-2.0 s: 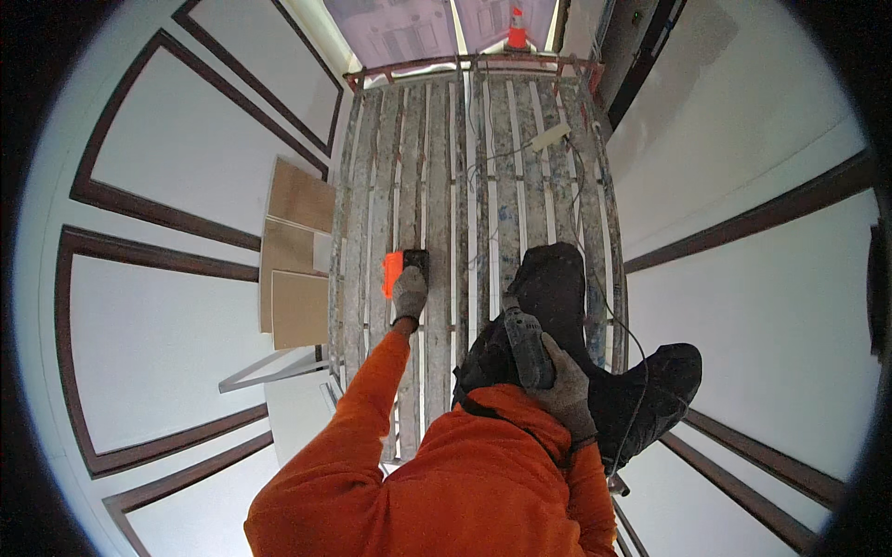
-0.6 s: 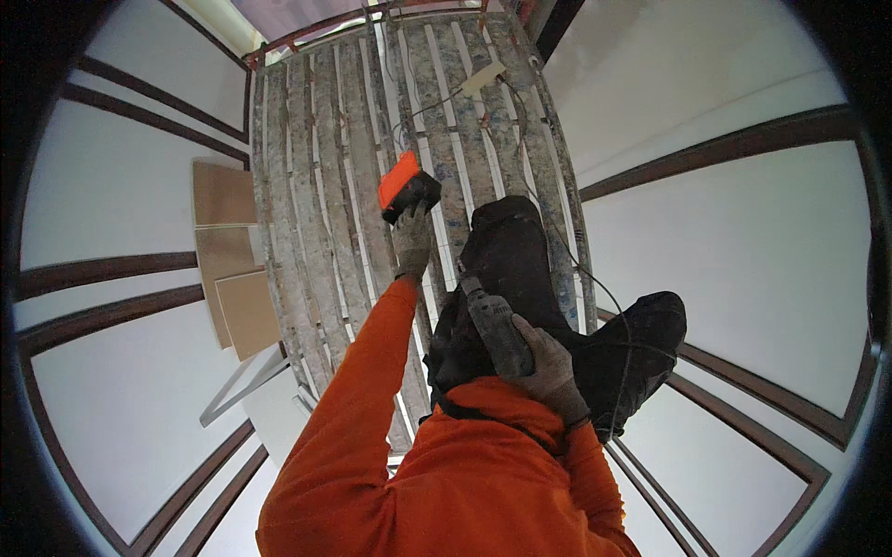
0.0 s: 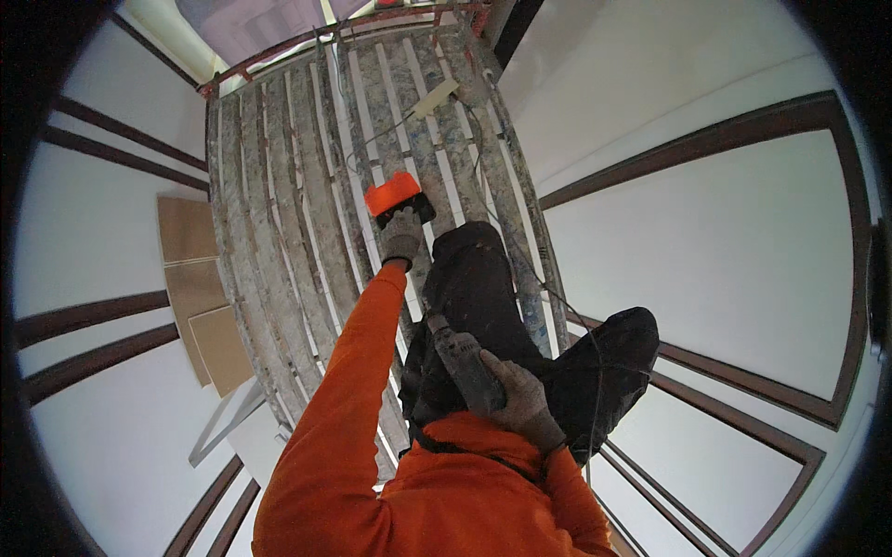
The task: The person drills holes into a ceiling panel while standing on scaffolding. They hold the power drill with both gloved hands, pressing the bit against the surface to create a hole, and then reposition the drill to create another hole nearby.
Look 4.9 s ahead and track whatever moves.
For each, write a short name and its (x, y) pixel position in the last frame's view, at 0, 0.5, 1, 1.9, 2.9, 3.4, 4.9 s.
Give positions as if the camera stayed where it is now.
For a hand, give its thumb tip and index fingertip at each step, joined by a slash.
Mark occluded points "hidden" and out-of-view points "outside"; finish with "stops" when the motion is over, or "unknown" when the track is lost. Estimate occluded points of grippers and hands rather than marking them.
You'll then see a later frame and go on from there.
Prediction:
teal corded power drill: (468, 369) (478, 369) (476, 368) (480, 364) (561, 297) (499, 241) (246, 252)
black box with orange lid: (399, 201) (417, 198) stops
left hand: (420, 219)/(411, 211) (433, 208)/(416, 194) (427, 209)/(410, 197) (423, 206)/(418, 202) (351, 429)/(352, 426) (348, 397)/(348, 395) (166, 275)/(190, 216)
right hand: (476, 407)/(487, 352) (481, 404)/(495, 351) (480, 406)/(492, 349) (486, 403)/(499, 346) (578, 322)/(580, 283) (525, 258)/(514, 214) (476, 215)/(502, 161)

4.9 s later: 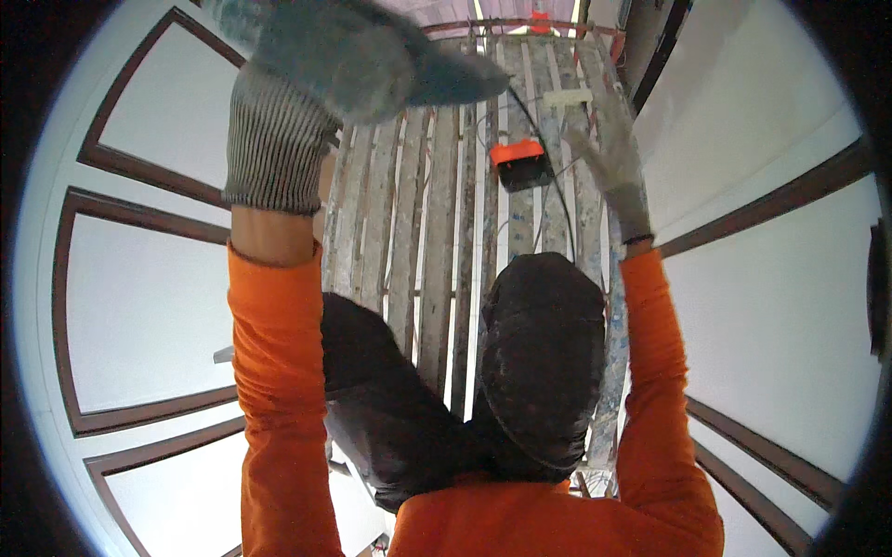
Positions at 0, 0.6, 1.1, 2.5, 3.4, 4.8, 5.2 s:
teal corded power drill: (348, 56) (304, 182) (263, 199) (256, 203) (252, 195) (207, 304) (200, 337)
silver metal channel strip: (330, 391) (330, 391) (330, 391) (330, 391) (330, 391) (363, 322) (447, 243)
left hand: (279, 40)/(320, 12) (269, 162)/(291, 142) (248, 185)/(256, 177) (235, 203)/(244, 189) (248, 205)/(252, 186) (200, 300)/(203, 294) (204, 321)/(201, 324)
right hand: (567, 145)/(598, 104) (592, 186)/(566, 179) (461, 14)/(471, 28) (322, 44)/(332, 35) (381, 222)/(381, 212) (382, 292)/(380, 288) (548, 286)/(550, 264)

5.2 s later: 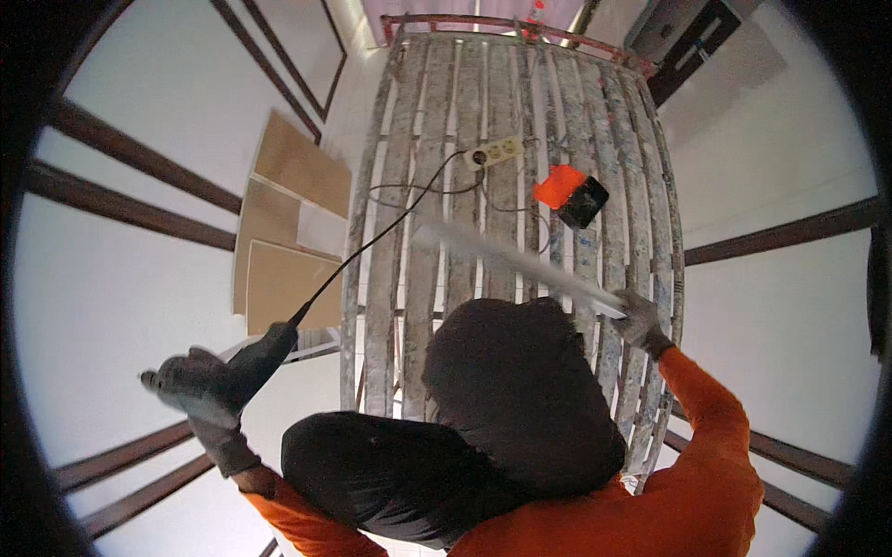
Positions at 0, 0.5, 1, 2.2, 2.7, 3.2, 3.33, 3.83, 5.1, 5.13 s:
teal corded power drill: (209, 386) (191, 409) (191, 401) (271, 225) (263, 207) (342, 135) (359, 124) (337, 138) (294, 239) (297, 245)
black box with orange lid: (571, 195) (571, 195) (578, 202) (613, 272) stops
silver metal channel strip: (519, 265) (637, 168) (627, 158) hidden hidden hidden hidden hidden hidden hidden
left hand: (211, 362)/(208, 368) (193, 391)/(180, 397) (184, 372)/(171, 365) (263, 209)/(274, 188) (250, 202)/(258, 191) (365, 185)/(374, 187) (340, 175)/(356, 178) (318, 186)/(338, 181) (133, 279)/(140, 282) (131, 283)/(138, 280)
right hand: (615, 315)/(616, 294) (640, 230)/(661, 229) (602, 225)/(601, 204) (288, 302)/(251, 209) (298, 243)/(289, 229) (366, 165)/(340, 157) (378, 153)/(352, 147) (353, 173)/(346, 157) (341, 300)/(326, 250) (344, 308)/(326, 259)

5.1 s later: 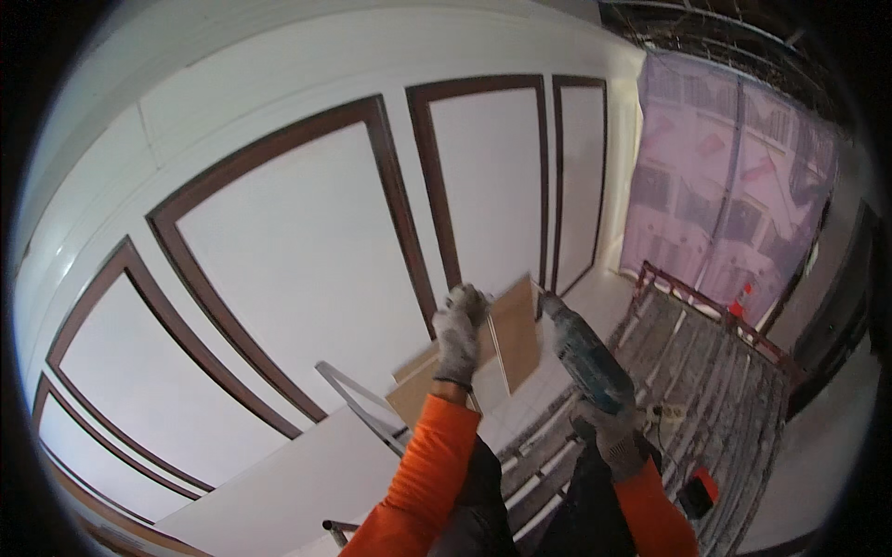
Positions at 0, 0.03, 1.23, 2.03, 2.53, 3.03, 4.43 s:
teal corded power drill: (590, 362) (587, 366) (568, 371) (562, 366) (562, 370) (554, 378) (659, 367)
small dark screw: hidden hidden hidden hidden hidden (511, 273) (672, 221)
left hand: (469, 287)/(472, 294) (466, 287)/(472, 291) (492, 289)/(499, 286) (491, 289)/(495, 287) (497, 288)/(508, 290) (500, 282)/(516, 283) (403, 296)/(408, 299)
right hand: (588, 405)/(596, 379) (584, 410)/(591, 383) (570, 416)/(580, 370) (560, 410)/(575, 362) (556, 419)/(565, 371) (577, 380)/(563, 368) (674, 390)/(667, 361)

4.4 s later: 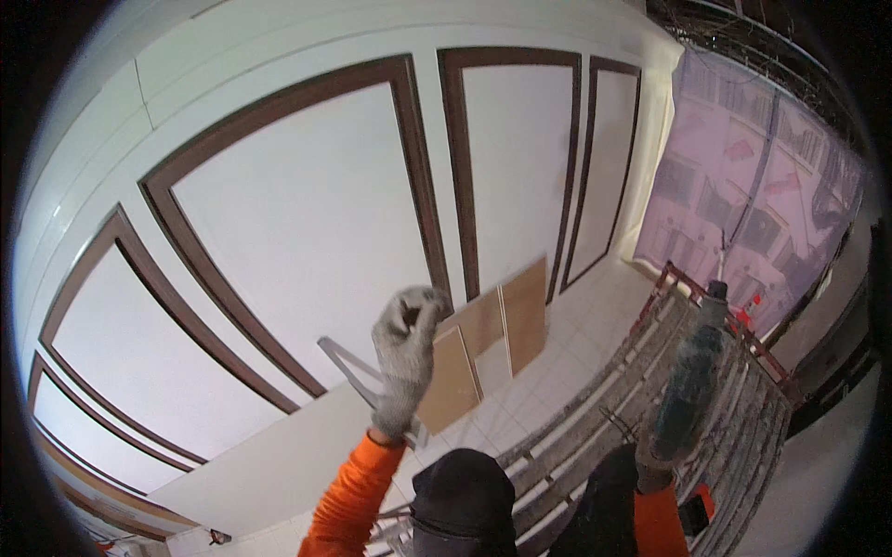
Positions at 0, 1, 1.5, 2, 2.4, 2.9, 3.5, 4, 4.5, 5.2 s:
teal corded power drill: (690, 387) (817, 290) (849, 341) (841, 258) (814, 140) hidden hidden hidden hidden hidden
left hand: (429, 295)/(434, 297) outside unknown
right hand: (702, 414)/(697, 381) (847, 324)/(845, 282) (837, 383)/(836, 346) (846, 323)/(838, 282) (826, 154)/(836, 143) unknown

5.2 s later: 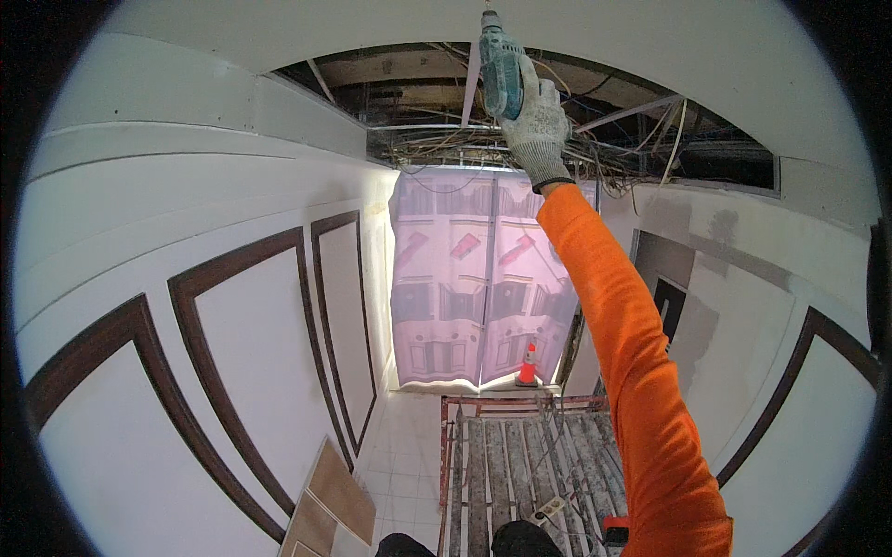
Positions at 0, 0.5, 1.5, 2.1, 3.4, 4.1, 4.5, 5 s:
teal corded power drill: (500, 72) (500, 72) (509, 75) (495, 72) (484, 64) stops
left hand: outside outside (404, 208)/(420, 196) (467, 49)/(462, 59) (459, 43)/(445, 42) (474, 44)/(462, 45) (457, 33)/(453, 36) (464, 37)/(459, 42)
right hand: (502, 114)/(526, 58) (504, 114)/(524, 56) (502, 120)/(525, 59) (489, 117)/(519, 60) (484, 106)/(511, 49) (489, 108)/(515, 53) (486, 104)/(512, 46) (495, 105)/(514, 47)

